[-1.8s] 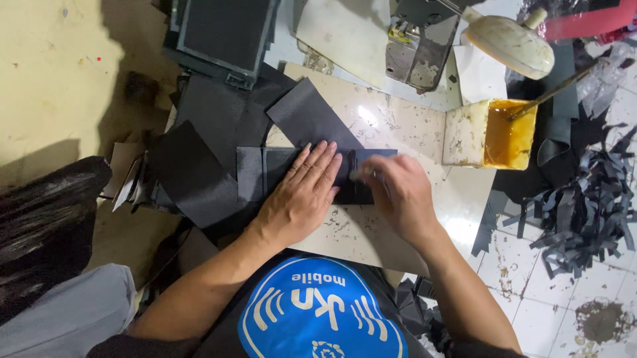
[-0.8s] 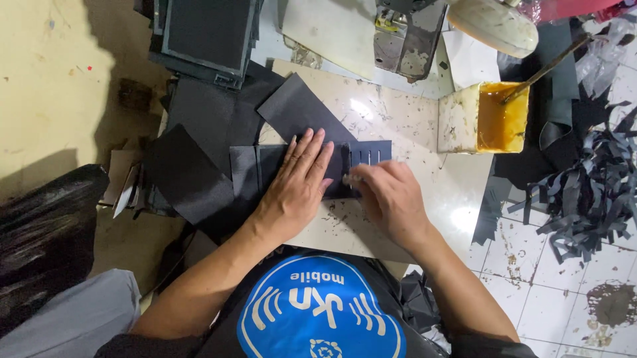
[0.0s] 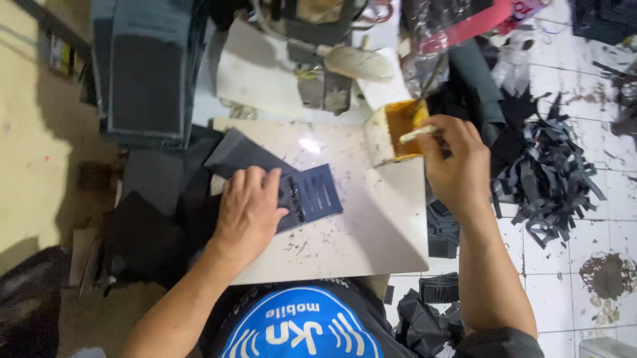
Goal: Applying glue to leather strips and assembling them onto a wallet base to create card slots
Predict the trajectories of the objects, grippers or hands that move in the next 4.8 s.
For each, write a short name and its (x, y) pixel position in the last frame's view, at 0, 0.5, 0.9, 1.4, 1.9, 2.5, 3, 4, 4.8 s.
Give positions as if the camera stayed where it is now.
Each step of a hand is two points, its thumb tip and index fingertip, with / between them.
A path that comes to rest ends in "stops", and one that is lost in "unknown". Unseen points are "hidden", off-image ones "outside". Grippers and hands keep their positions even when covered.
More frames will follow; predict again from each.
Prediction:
dark wallet base with card slits: (282, 203) (308, 201) (318, 196) stops
small white glue applicator stick: (418, 133) (408, 131) (412, 170) (348, 180) (360, 199) (305, 184) (328, 188) (351, 146) (346, 141)
black rectangular lining strip: (244, 157) (244, 157) (244, 157) (244, 157) (244, 157) (244, 157) (244, 157) (259, 182) (321, 268)
left hand: (284, 213)/(276, 173) (299, 199)/(292, 175) (308, 197)/(292, 167) (329, 253)/(334, 226) (314, 236)/(317, 212) (282, 189)/(290, 163) (283, 190)/(291, 164) (257, 181)/(244, 158) (316, 310)/(293, 241)
right hand: (419, 133)/(426, 122) (410, 128)/(413, 117) (419, 174)/(413, 159) (350, 184)/(349, 174) (361, 202)/(356, 191) (307, 185)/(304, 178) (337, 194)/(327, 185) (359, 165)/(350, 158) (334, 249)/(328, 241)

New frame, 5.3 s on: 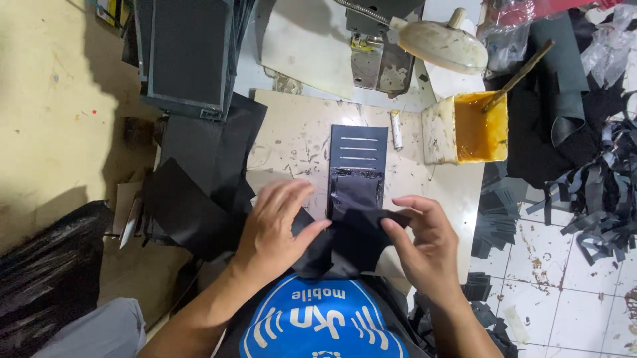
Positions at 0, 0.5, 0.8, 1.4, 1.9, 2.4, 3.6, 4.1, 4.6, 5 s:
black rectangular lining strip: (356, 237) (506, 302) (464, 277) (355, 232) (355, 223) (355, 222) (354, 226) (354, 230) stops
black rectangular lining strip: (311, 247) (313, 207) (258, 140) (252, 145) stops
left hand: (327, 224)/(313, 187) (271, 207)/(272, 197) (231, 144)/(208, 118) (338, 198)/(333, 205) (335, 186)/(326, 196) (336, 186)/(325, 196) (339, 197)/(338, 177) (338, 199)/(338, 179) (320, 190)/(336, 180) (317, 188)/(331, 169)
right hand: (386, 223)/(396, 203) (525, 263)/(548, 244) (484, 277)/(516, 254) (374, 198)/(388, 173) (362, 184)/(386, 159) (360, 184)/(390, 155) (372, 182)/(395, 152) (347, 176)/(376, 135) (346, 182)/(369, 140) (334, 213)/(343, 169)

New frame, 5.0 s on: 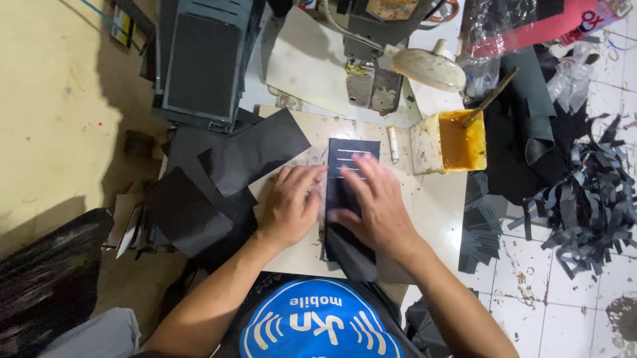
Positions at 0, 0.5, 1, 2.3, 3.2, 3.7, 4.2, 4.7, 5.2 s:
left hand: (315, 189)/(328, 171) (296, 176)/(292, 153) (302, 176)/(299, 155) (315, 176)/(315, 161) (319, 178)/(322, 171) stops
right hand: (331, 214)/(340, 169) (301, 164)/(308, 120) (319, 208)/(323, 152) (404, 157)/(366, 147) (351, 173)/(343, 159) (350, 173)/(343, 160) (348, 173)/(341, 161) stops

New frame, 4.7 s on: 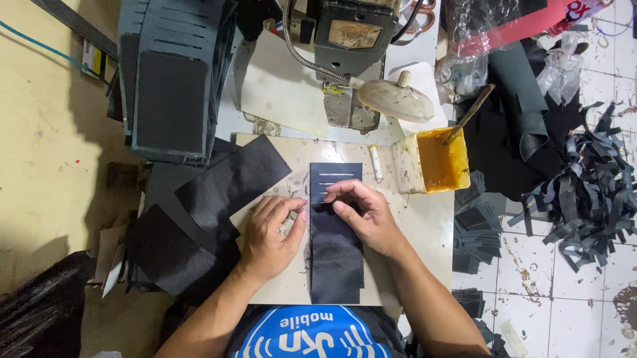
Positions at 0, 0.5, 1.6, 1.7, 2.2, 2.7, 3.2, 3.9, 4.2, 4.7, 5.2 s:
left hand: (304, 211)/(306, 203) (303, 211)/(306, 205) (303, 211)/(306, 205) (303, 211)/(306, 205) (302, 211)/(305, 205) (303, 213)/(306, 208) (299, 213)/(302, 207) (294, 221)/(296, 214) (295, 220)/(296, 213) (294, 216)/(295, 208) (291, 225)/(293, 217)
right hand: (332, 203)/(325, 190) (330, 204)/(325, 190) (329, 204)/(323, 190) (329, 204)/(323, 190) (329, 205)/(323, 189) (329, 205)/(323, 190) (335, 205)/(329, 194) (382, 194)/(358, 195) (383, 185)/(354, 194) (364, 200)/(337, 205) (346, 211)/(325, 216)

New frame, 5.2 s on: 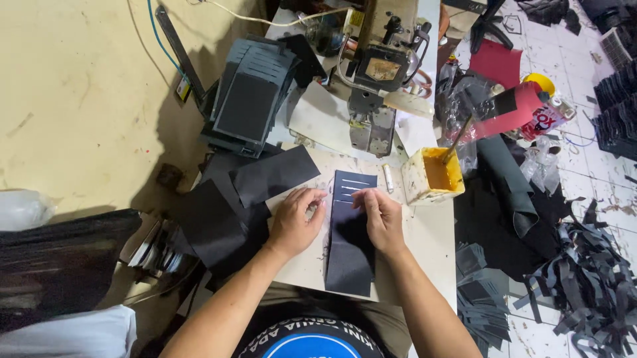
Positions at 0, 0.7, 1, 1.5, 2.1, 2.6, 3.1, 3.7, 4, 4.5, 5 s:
dark wallet base with card slits: (346, 204) (345, 216) (331, 224) (332, 234) (342, 230) stops
small white glue applicator stick: (388, 178) (388, 178) (388, 178) (390, 166) (451, 157) (464, 151) (489, 153) (467, 171) (466, 172) (458, 161) (445, 160)
black rectangular lining strip: (350, 249) (337, 255) (319, 250) (306, 241) (304, 213) stops
left hand: (323, 203)/(325, 196) (339, 216)/(324, 191) (328, 218)/(328, 197) (335, 220)/(346, 210) (354, 274)/(347, 234) (356, 286)/(345, 235) (365, 260)/(349, 210) (384, 215)/(370, 171) (389, 211)/(378, 169) (377, 211)/(360, 170) (332, 231)/(330, 209)
right hand: (369, 190)/(351, 197) (351, 241)/(357, 223) (397, 223)/(406, 205) (386, 188)/(388, 182) (465, 154)/(468, 148) (485, 142)/(477, 138) (493, 149)/(509, 139) (478, 165)/(489, 161) (475, 167)/(486, 161) (462, 161)/(465, 146) (448, 154)/(447, 144)

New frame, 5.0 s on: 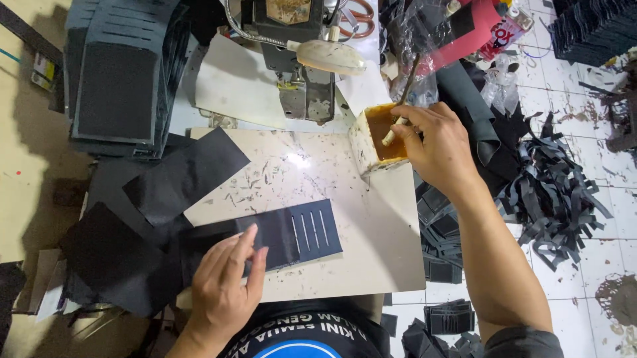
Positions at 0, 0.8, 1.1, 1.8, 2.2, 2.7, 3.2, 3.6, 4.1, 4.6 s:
dark wallet base with card slits: (291, 237) (291, 237) (291, 237) (291, 237) (291, 237) (291, 237) (291, 237) (285, 233) (285, 225) (277, 227)
small white glue applicator stick: (394, 131) (316, 202) (294, 197) (298, 208) (300, 243) (300, 245) (294, 227) (306, 251) (326, 134) (315, 137)
black rectangular lining strip: (244, 242) (244, 242) (244, 242) (244, 242) (244, 242) (244, 242) (244, 242) (253, 233) (284, 270) (288, 263)
left hand: (265, 249)/(254, 227) (269, 249)/(262, 228) (267, 247)/(263, 226) (269, 245)/(265, 224) (271, 245)/(266, 224) (273, 244)/(267, 222) (275, 243)/(266, 219) (281, 235)/(264, 194) (266, 234)/(242, 187) (256, 300)/(283, 272)
right hand: (396, 126)/(394, 112) (328, 200)/(321, 186) (303, 192)/(292, 183) (309, 205)/(297, 197) (316, 242)/(300, 235) (314, 247)/(301, 241) (309, 225)/(296, 222) (319, 250)/(308, 249) (326, 165)/(324, 142) (334, 256)/(320, 223)

